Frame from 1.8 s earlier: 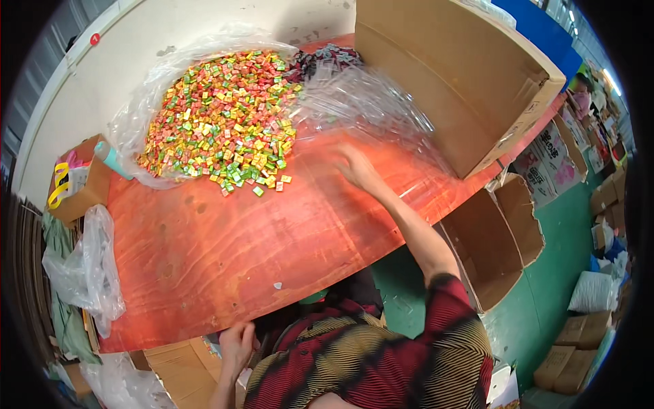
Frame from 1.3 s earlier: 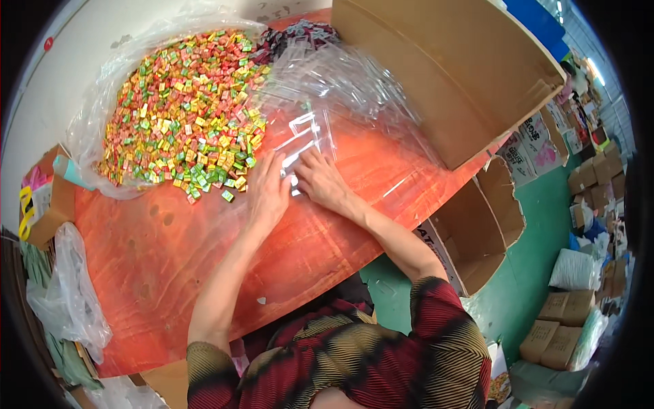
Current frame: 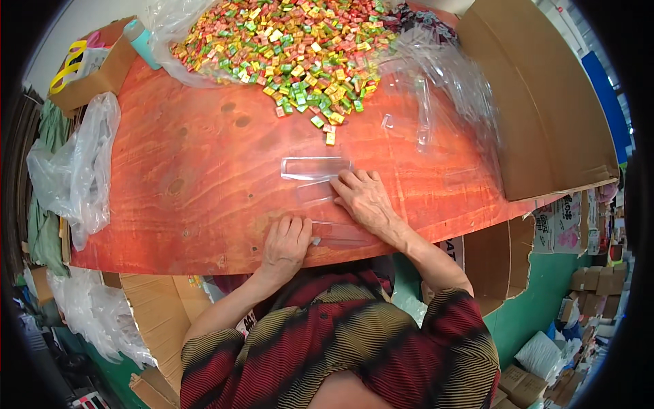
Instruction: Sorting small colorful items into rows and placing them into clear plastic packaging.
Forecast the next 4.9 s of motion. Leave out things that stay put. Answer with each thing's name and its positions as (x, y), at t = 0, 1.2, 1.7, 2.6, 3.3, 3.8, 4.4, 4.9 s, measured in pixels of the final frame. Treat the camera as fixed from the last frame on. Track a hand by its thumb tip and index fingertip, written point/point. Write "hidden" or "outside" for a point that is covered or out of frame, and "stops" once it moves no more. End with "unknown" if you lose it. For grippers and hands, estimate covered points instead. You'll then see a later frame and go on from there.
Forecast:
clear plastic tray: (340, 234) (266, 219) (276, 220) (271, 216) (271, 216) (271, 216) (273, 215) (301, 218)
clear plastic tray: (316, 168) (314, 142) (314, 142) (305, 182) (311, 181) stops
clear plastic tray: (325, 191) (337, 190) (370, 183) (371, 182) (370, 201) (365, 208) (412, 180) hidden
left hand: (310, 242)/(309, 221) (258, 230)/(257, 227) (277, 234)/(271, 223) (359, 213)/(356, 188) (363, 227)/(365, 212) (365, 229)/(369, 217) (302, 229)/(290, 195) (335, 223)/(324, 193)
right hand: (344, 198)/(338, 181) (353, 207)/(351, 194) (355, 193)/(355, 184) (411, 133)/(414, 121) (398, 149)/(398, 145) (436, 186)/(431, 174) (374, 213)/(382, 179) (382, 173)/(386, 147)

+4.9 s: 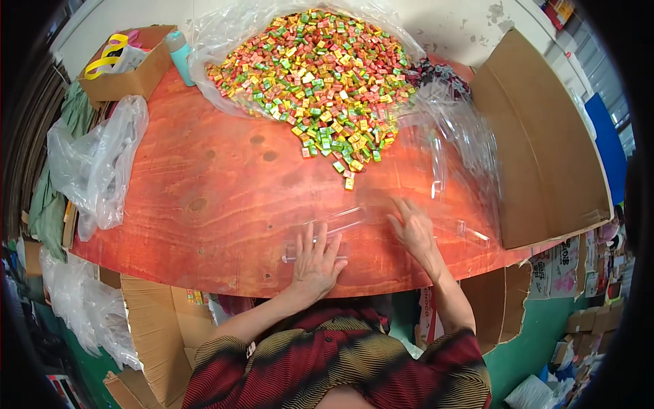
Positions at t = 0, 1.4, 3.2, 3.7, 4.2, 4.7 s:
clear plastic tray: (315, 253) (327, 262) stops
clear plastic tray: (333, 222) (325, 234) (336, 237) stops
row of colorful wrapped candies: hidden hidden (290, 196) (300, 199) (313, 196) (316, 199)
left hand: (344, 261)/(337, 232) (308, 243)/(302, 222) (294, 200)/(289, 185) (301, 208)/(301, 190) (316, 207)/(317, 189) (316, 208)/(316, 193)
right hand: (392, 219)/(397, 196) (351, 234)/(346, 222) (337, 190)/(335, 184) (319, 201)/(314, 194) (332, 195)/(331, 190) (343, 203)/(340, 196)

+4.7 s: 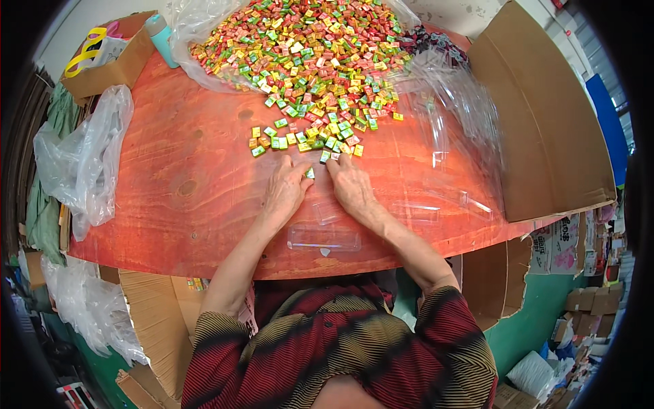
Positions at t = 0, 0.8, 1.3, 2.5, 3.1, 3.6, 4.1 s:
clear plastic tray: (330, 212) (330, 212) (330, 212) (330, 212) (330, 212) (330, 212) (388, 194)
row of colorful wrapped candies: (310, 173) (318, 171) (319, 175) (327, 173) stops
right hand: (338, 175)/(334, 168) (338, 174)/(338, 169) (334, 177)/(335, 165) (350, 160)/(350, 155) (344, 181)/(339, 159) (341, 185)/(335, 158) (407, 194)/(400, 186)

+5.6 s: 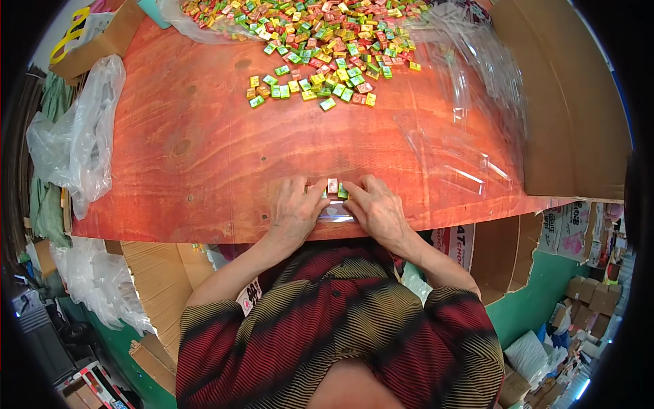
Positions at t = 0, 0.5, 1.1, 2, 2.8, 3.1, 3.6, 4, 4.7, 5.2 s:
clear plastic tray: (333, 212) (330, 200) (324, 196) (317, 201) (318, 193) (319, 190) (300, 188) (206, 169) stops
row of colorful wrapped candies: (333, 187) (331, 176) (324, 192) (317, 201) (318, 193) (319, 190) (299, 188) (206, 169) stops
left hand: (326, 204)/(328, 184) (323, 197)/(323, 174) (321, 204)/(317, 180) (311, 215)/(303, 193) (311, 206)/(308, 181) (315, 208)/(313, 185) (330, 210)/(324, 177) (239, 156)/(224, 136) (330, 139)/(325, 121) (321, 123)/(316, 112)
right hand: (351, 206)/(348, 184) (353, 198)/(349, 178) (342, 183)/(334, 165) (338, 172)/(337, 158) (361, 183)/(360, 170) (338, 198)/(337, 189) (358, 164)/(356, 154) (307, 117)/(307, 94) (339, 122)/(333, 110) (339, 109)/(334, 95)

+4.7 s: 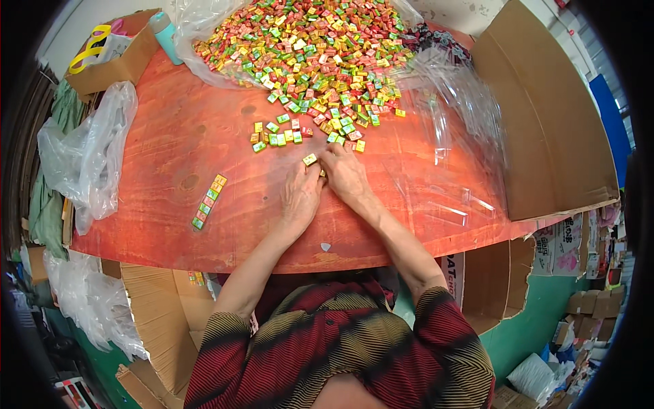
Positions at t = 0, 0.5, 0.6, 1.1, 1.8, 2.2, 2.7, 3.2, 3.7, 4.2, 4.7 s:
clear plastic tray: hidden hidden hidden hidden hidden hidden (388, 180) (345, 201) (320, 207) stops
handful of colorful wrapped candies: hidden hidden hidden (321, 21) (318, 56) (330, 100) (311, 126) stops
left hand: (323, 182)/(319, 166) (315, 168)/(310, 157) (314, 159)/(308, 145) (288, 18)/(270, 25) (304, 41)/(309, 43) (323, 99)/(327, 90) (295, 185)/(293, 165) (302, 185)/(297, 165) (307, 179)/(303, 161) (308, 187)/(305, 169) (313, 185)/(309, 168)
right hand: (332, 167)/(326, 156) (331, 155)/(327, 142) (326, 143)/(322, 128) (352, 9)/(350, 17) (328, 37)/(323, 41) (327, 92)/(327, 78) (389, 185)/(390, 173) (361, 216)/(360, 203) (326, 203)/(326, 194) (325, 181)/(312, 168) (334, 178)/(335, 161)

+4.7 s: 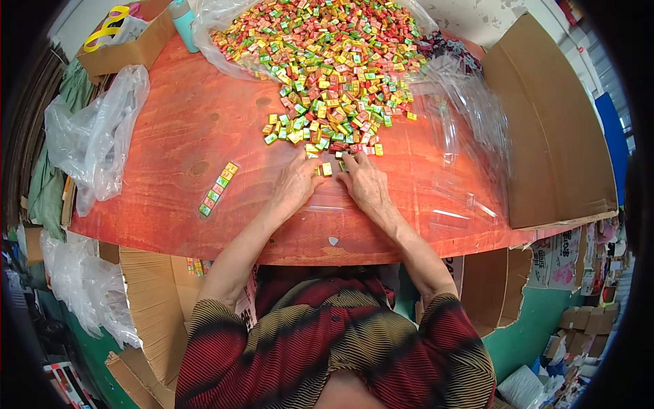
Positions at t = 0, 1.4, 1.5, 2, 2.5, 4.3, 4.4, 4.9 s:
left hand: (323, 181)/(321, 163) (320, 181)/(318, 163) (319, 181)/(317, 166) (312, 178)/(309, 164) (306, 178)/(303, 164) (335, 184)/(336, 166) (335, 186)/(337, 167) (328, 190)/(330, 176)
right hand: (344, 175)/(346, 159) (324, 142)/(323, 135) (326, 143)/(325, 137) (318, 137)/(324, 135) (318, 131)/(318, 131) (359, 159)/(361, 150) (360, 161)/(363, 154) (354, 188)/(362, 183)

